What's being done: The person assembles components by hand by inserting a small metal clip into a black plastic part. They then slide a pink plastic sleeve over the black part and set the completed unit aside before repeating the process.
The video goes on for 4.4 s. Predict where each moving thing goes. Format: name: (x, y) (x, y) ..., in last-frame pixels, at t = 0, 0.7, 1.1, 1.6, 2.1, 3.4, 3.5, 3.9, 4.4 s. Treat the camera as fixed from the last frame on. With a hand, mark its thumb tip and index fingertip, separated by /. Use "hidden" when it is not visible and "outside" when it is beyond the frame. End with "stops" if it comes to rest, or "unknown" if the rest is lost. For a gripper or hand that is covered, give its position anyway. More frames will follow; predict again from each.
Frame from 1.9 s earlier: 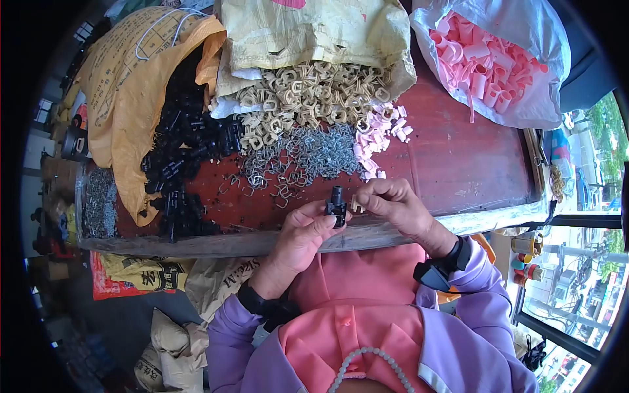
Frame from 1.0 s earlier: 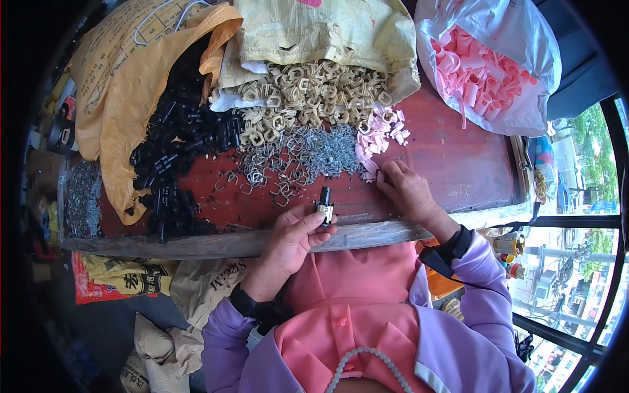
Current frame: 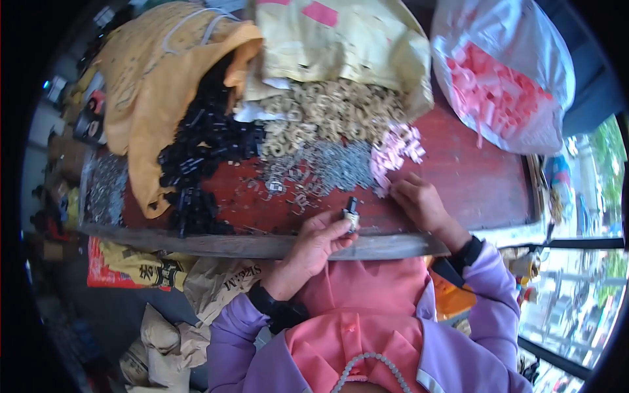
black plastic part: (351, 214) (362, 197) (369, 212) (338, 212) (307, 212) (356, 210) (379, 212) (375, 227) (387, 243)
beige plastic latch: (351, 221) hidden hidden hidden (302, 219) (347, 212) (370, 212) (374, 228) hidden
small pink button: (387, 189) hidden hidden hidden hidden (348, 217) (371, 217) (378, 234) hidden
pink plastic sleeve with strap: hidden hidden hidden hidden hidden (487, 181) (444, 214) (408, 236) (393, 244)
left hand: (346, 220)/(352, 217) (358, 202)/(366, 195) (363, 202)/(373, 199) (367, 214)/(379, 224) (297, 215)/(307, 212) (342, 209)/(351, 199) (366, 212)/(373, 201) (376, 234)/(379, 222) (382, 242)/(386, 232)
right hand: (398, 194)/(396, 188) (372, 195)/(370, 192) (369, 206)/(368, 200) (371, 230)/(374, 215) (460, 137)/(467, 128) (504, 171)/(492, 163) (456, 196)/(444, 194) (410, 229)/(407, 227) (402, 234)/(402, 234)

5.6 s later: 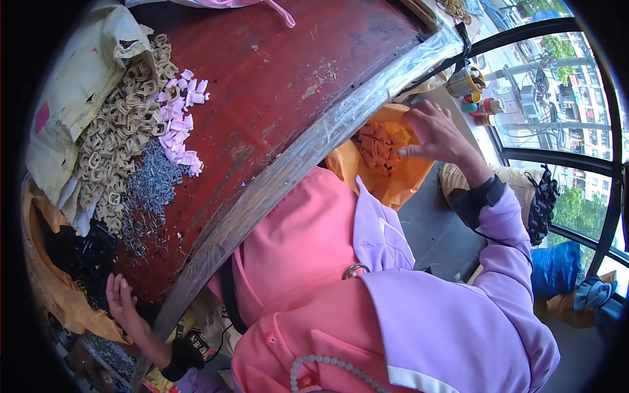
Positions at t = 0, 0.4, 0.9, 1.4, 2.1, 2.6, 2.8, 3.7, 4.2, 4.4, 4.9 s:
black plastic part: hidden hidden hidden (144, 294) (157, 292) (169, 255) (170, 242) (158, 256) (157, 254) (155, 254) (160, 256)
left hand: (120, 282)/(110, 274) (130, 291)/(121, 285) (115, 286)/(112, 284) (145, 291)/(132, 282) (161, 299)/(149, 292) (183, 257)/(171, 239) (162, 238)/(157, 211) (170, 242)/(164, 237) (167, 239)/(163, 235) (164, 238)/(161, 236) (171, 240)/(168, 239)
right hand: (403, 143)/(413, 114) (367, 105)/(367, 82) (258, 170)/(242, 163) (181, 232)/(170, 231) (182, 221)/(175, 216) (177, 257)/(171, 247) (177, 238)/(170, 225) (166, 238)/(155, 225) (164, 238)/(160, 227) (170, 240)/(175, 234) (176, 246)/(186, 242)

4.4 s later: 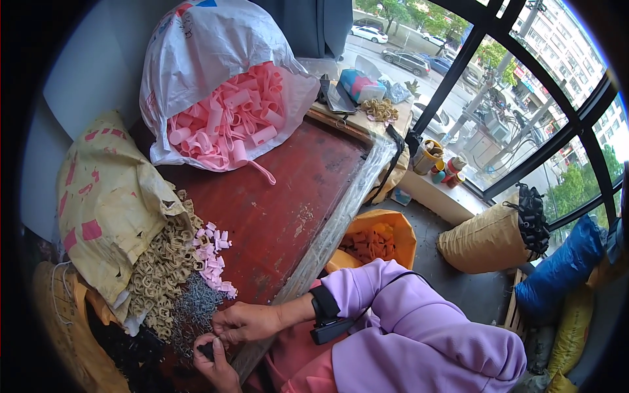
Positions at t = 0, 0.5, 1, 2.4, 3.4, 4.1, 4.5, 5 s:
black plastic part: (206, 351) (211, 351) (226, 346) (242, 342) (226, 344) (207, 354) (205, 353) (198, 359)
left hand: (213, 340)/(210, 338) (220, 341)/(217, 340) (208, 338)/(220, 327) (236, 339)/(240, 330) (217, 349)/(224, 340) (201, 362)/(206, 353) (200, 363)/(204, 352) (195, 367)/(198, 356)
right hand: (222, 337)/(224, 335) (228, 340)/(234, 338) (239, 349)/(235, 340) (247, 339)/(242, 332) (224, 334)/(224, 329) (221, 295)/(214, 292) (227, 284)/(223, 277) (218, 276)/(217, 272)

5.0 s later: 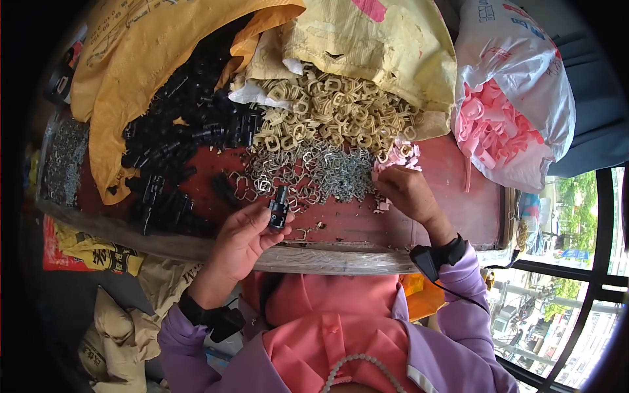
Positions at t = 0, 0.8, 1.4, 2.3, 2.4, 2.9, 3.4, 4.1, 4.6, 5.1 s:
black plastic part: (278, 208) (249, 210) (305, 203) (353, 214) (352, 215) (351, 224) (352, 220) (348, 220) (338, 216) (326, 213)
U-shaped metal clip: hidden hidden (325, 200) hidden hidden hidden hidden (341, 238) (332, 232) (319, 228)
left hand: (263, 209)/(279, 204) (233, 216)/(247, 208) (289, 208)/(300, 198) (340, 222)/(348, 210) (340, 222)/(347, 210) (340, 230)/(349, 219) (337, 225)/(348, 218) (336, 224)/(346, 219) (326, 217)/(340, 215) (312, 212)/(327, 212)
right hand: (382, 181)/(385, 179) (292, 172)/(295, 168) (332, 192)/(328, 202) (360, 227)/(370, 223) (359, 228)/(369, 223) (354, 234)/(361, 232) (355, 230)/(363, 229) (347, 234)/(359, 219) (369, 222)/(367, 201) (364, 148)/(367, 140)

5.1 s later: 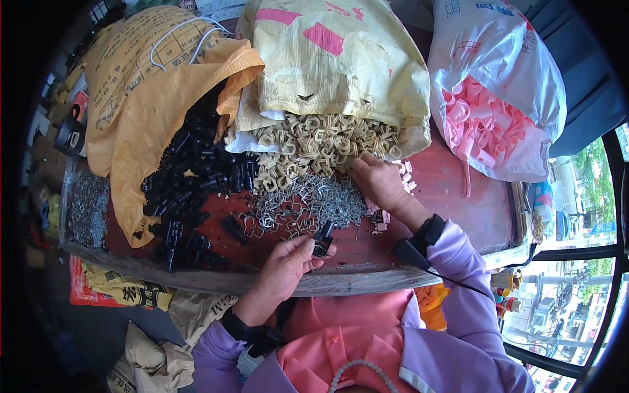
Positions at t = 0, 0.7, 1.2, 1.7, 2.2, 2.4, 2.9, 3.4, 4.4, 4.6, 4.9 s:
black plastic part: (322, 240) (316, 241) (340, 242) (342, 243) (342, 243) (334, 239) (334, 235) (344, 232) (342, 238) (347, 238) (335, 238)
U-shaped metal clip: (318, 254) (312, 255) (341, 256) (343, 257) (337, 256) (335, 256) hidden hidden hidden hidden hidden
beige plastic latch: hidden (355, 160) (344, 245) (344, 247) (342, 247) (335, 243) (334, 240) (345, 238) (337, 240) (344, 240) (331, 240)
small pink button: hidden hidden hidden hidden hidden hidden hidden (375, 227) (338, 244) (344, 245) (331, 244)
left hand: (309, 240)/(325, 239) (303, 245)/(317, 243) (325, 243)/(338, 241) (329, 249)/(337, 240) (330, 249)/(338, 241) (325, 245)/(334, 239) (325, 241)/(334, 235) (336, 240)/(343, 232) (335, 238)/(344, 242) (337, 238)/(345, 242) (329, 239)/(334, 230)
right hand: (356, 174)/(356, 166) (353, 163)/(364, 162) (351, 233)/(350, 237) (348, 240)/(351, 240) (344, 239)/(351, 240) (364, 230)/(370, 229) (381, 228)/(385, 221) (378, 233)/(377, 222) (411, 202)/(421, 193) (457, 148)/(469, 146) (463, 162)/(467, 169)

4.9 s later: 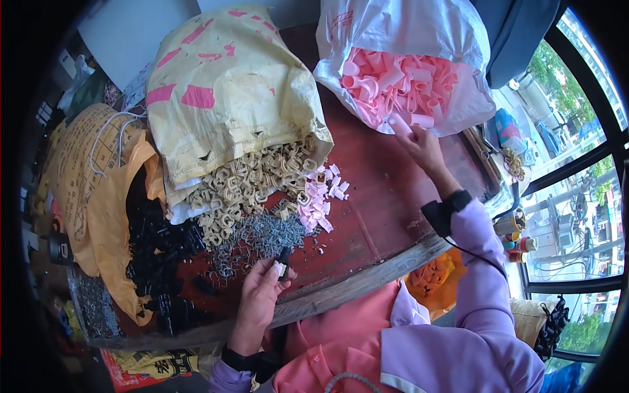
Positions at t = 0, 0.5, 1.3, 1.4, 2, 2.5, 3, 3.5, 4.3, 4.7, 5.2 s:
black plastic part: (282, 264) (318, 283) (317, 283) (321, 282) (380, 260) hidden hidden hidden hidden hidden hidden
beige plastic latch: (279, 267) (317, 282) hidden hidden hidden hidden hidden hidden hidden hidden hidden
small pink button: (280, 271) (323, 286) hidden hidden hidden hidden hidden hidden hidden hidden hidden
pink plastic sleeve with strap: (400, 126) (351, 267) (330, 279) (335, 277) (392, 267) (456, 274) hidden hidden hidden hidden hidden
left hand: (275, 268)/(280, 258) (315, 281)/(322, 270) (309, 282)/(312, 267) (313, 280)/(314, 264) (307, 284)/(310, 263) (276, 269)/(282, 256) (266, 278)/(269, 265) (273, 276)/(274, 262) (296, 266)/(296, 260) (292, 265)/(296, 265) (291, 263)/(296, 263)
right hand: (395, 138)/(405, 142) (374, 279)/(367, 263) (351, 295)/(330, 267) (348, 300)/(318, 264) (399, 298)/(378, 248) (450, 277)/(460, 260) (341, 242)/(338, 235) (326, 233)/(328, 228) (300, 263)/(303, 262) (302, 264)/(303, 259) (305, 259)/(307, 256)

